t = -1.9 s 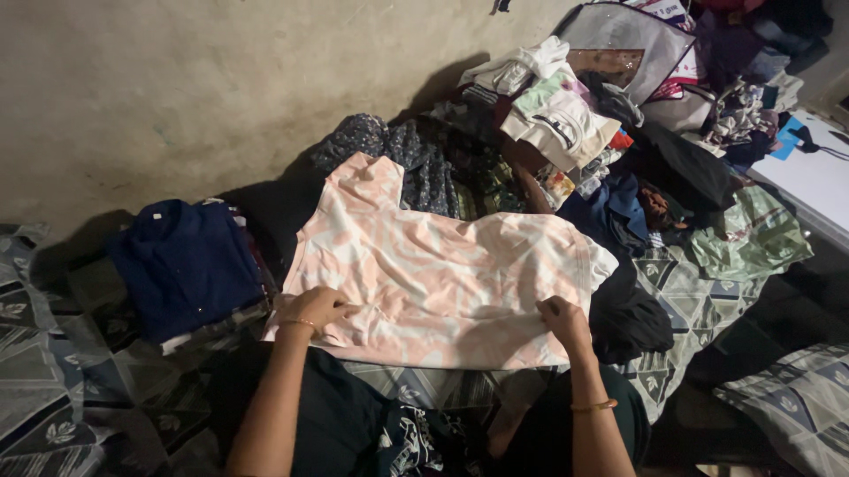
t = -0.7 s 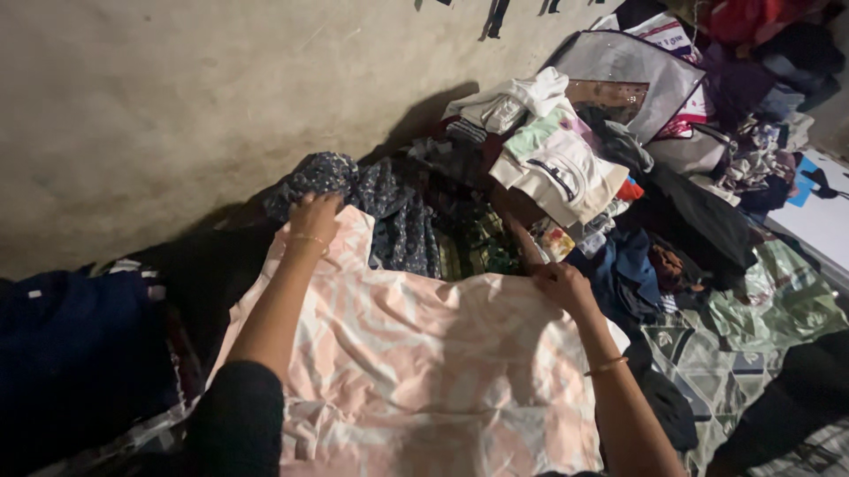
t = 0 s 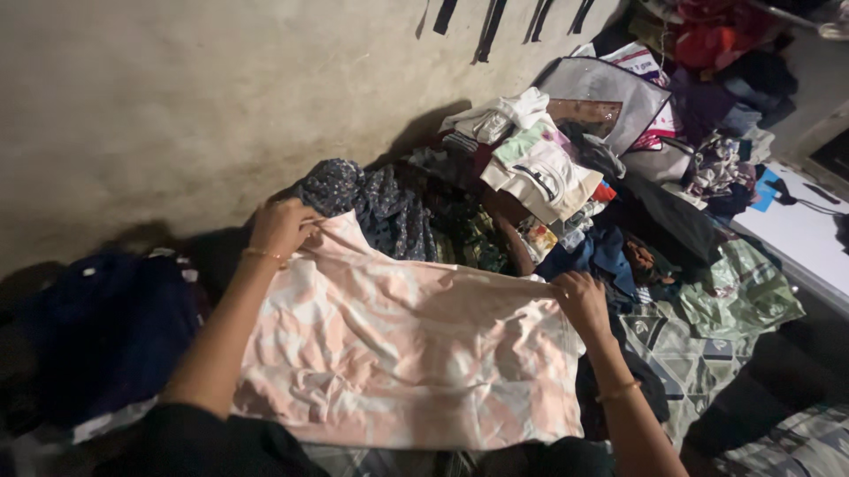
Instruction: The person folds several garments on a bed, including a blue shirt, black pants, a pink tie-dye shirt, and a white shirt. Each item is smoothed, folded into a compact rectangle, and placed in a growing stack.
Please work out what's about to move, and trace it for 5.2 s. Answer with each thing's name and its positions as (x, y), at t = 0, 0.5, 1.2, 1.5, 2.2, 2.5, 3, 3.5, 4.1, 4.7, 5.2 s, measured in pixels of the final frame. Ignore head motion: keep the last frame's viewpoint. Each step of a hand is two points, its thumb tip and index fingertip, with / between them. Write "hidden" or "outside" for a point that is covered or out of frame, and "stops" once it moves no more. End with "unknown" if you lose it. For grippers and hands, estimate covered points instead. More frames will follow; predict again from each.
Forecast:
pink and white tie-dye shirt: (411, 344) (414, 375) (415, 373) (413, 378) (404, 373) (408, 375) stops
left hand: (315, 225)/(316, 217) (288, 395)/(286, 380) (295, 293)/(282, 266) (289, 292)/(292, 264) (235, 305)/(231, 302) (268, 365)/(250, 365) (260, 395)/(257, 368) (284, 361)/(263, 360) (287, 349)/(277, 344) (285, 381)/(270, 376) (277, 337)/(270, 326)
right hand: (551, 289)/(556, 285) (551, 385)/(555, 381) (559, 345)/(579, 350) (562, 344)/(581, 348) (550, 354)/(582, 364) (548, 365)/(582, 378) (548, 364)/(575, 376) (476, 368)/(479, 358) (318, 414)/(333, 417) (334, 366)/(310, 372) (359, 336)/(347, 344)

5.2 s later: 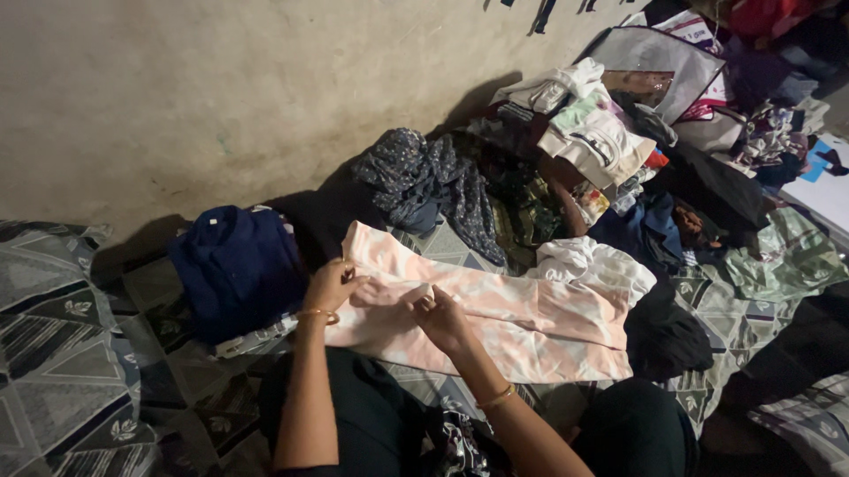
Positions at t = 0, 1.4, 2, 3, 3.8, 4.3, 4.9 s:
pink and white tie-dye shirt: (484, 321) (471, 317) (473, 323) (471, 321) (421, 307) (426, 303) (443, 314)
left hand: (367, 282)/(359, 272) (399, 296)/(385, 287) (408, 300)/(396, 297) (401, 271)/(388, 272) (384, 273)/(368, 262) (406, 258)/(385, 259) (557, 293)/(543, 302)
right hand: (437, 285)/(427, 291) (483, 327)/(487, 326) (601, 319)/(627, 332) (639, 285)/(623, 287) (484, 281)/(480, 281) (566, 305)/(557, 304) (605, 298)/(591, 297)

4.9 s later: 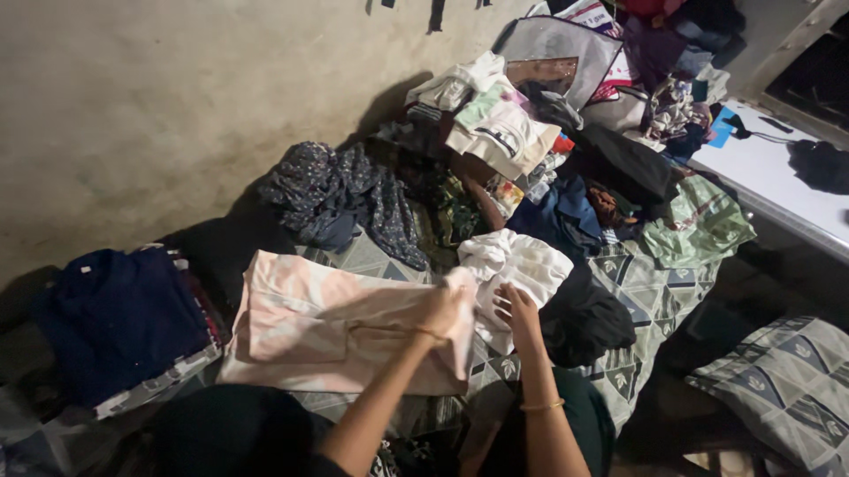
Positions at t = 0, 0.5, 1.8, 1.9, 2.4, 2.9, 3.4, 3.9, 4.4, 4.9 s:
pink and white tie-dye shirt: (352, 329) (347, 325) (347, 330) (349, 330) (355, 327) (387, 326) (405, 328) (363, 332) (370, 329) (368, 328)
left hand: (464, 289)/(455, 299) (391, 309)/(383, 290) (402, 311)/(392, 288) (411, 320)/(399, 294) (293, 293)/(266, 273) (272, 312)/(239, 284) (296, 290)/(264, 279) (339, 306)/(332, 294) (335, 306)/(313, 305) (340, 311)/(317, 312)
right hand: (511, 286)/(501, 287) (494, 286)/(489, 287) (460, 317)/(469, 315) (451, 318)/(467, 314) (446, 317)/(458, 320) (480, 306)/(484, 308) (486, 292)/(501, 288) (342, 297)/(356, 283) (357, 322)/(366, 305) (323, 347)/(335, 311)

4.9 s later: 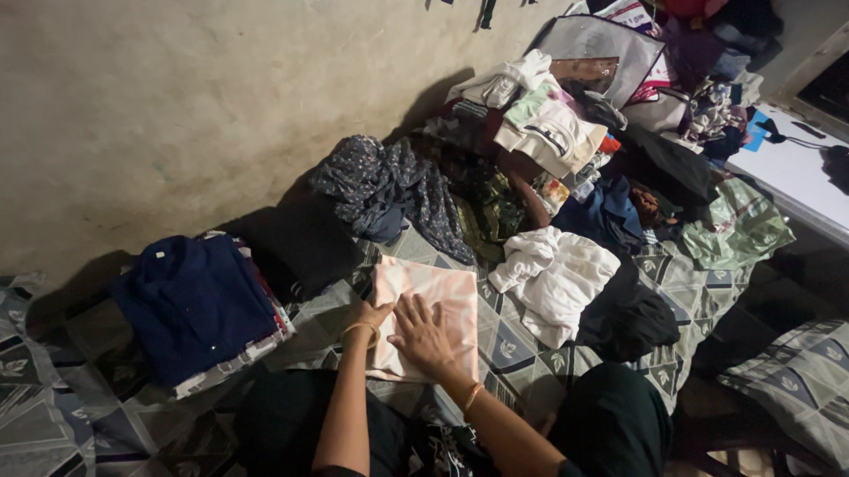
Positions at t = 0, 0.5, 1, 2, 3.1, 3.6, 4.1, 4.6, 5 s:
pink and white tie-dye shirt: (424, 322) (432, 322) (414, 278) (432, 321) (403, 248) (199, 308) (208, 296) (215, 299) (215, 299)
left hand: (394, 305)/(368, 305) (411, 298)/(414, 299) (450, 277)/(454, 276) (406, 292)/(384, 289) (380, 239)/(387, 238) (165, 341)/(155, 332) (212, 289)/(178, 274) (440, 268)/(425, 248) (446, 296)/(438, 283)
right hand: (387, 338)/(397, 304) (491, 316)/(489, 298) (541, 275)/(532, 267) (538, 275)/(537, 269) (523, 286)/(524, 280) (512, 307)/(512, 300) (514, 309)/(514, 303) (534, 283)/(542, 273) (525, 272)/(519, 265)

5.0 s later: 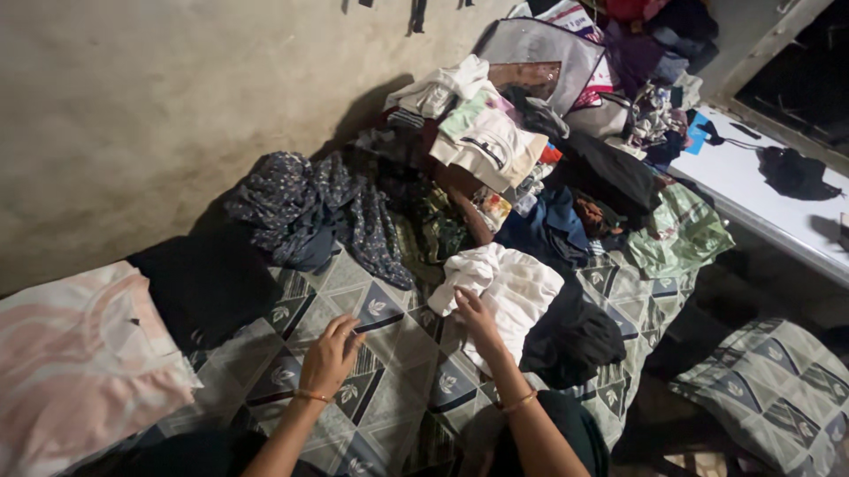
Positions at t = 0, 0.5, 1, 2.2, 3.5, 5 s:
white pants: (504, 294) (505, 294) (460, 243) (398, 285) (351, 121) (445, 315)
left hand: (362, 336)/(355, 320) (369, 342)/(366, 338) (363, 340)/(366, 330) (369, 308)/(335, 259) (326, 288)/(313, 268) (284, 343)/(265, 336)
right hand: (457, 297)/(454, 288) (487, 291)/(483, 287) (469, 217)/(483, 179) (432, 245)/(420, 203) outside (474, 300)/(476, 291)

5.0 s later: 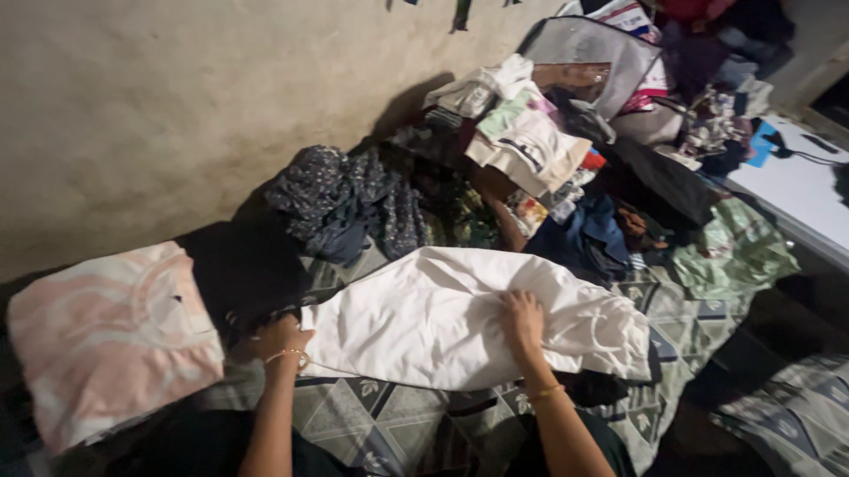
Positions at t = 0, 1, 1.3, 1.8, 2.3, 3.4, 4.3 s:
right hand: (502, 305)/(504, 296) (518, 299)/(519, 293) (527, 301)/(529, 296) (467, 312)/(470, 297) (442, 285)/(441, 280) (489, 335)/(491, 307) (617, 315)/(631, 322)

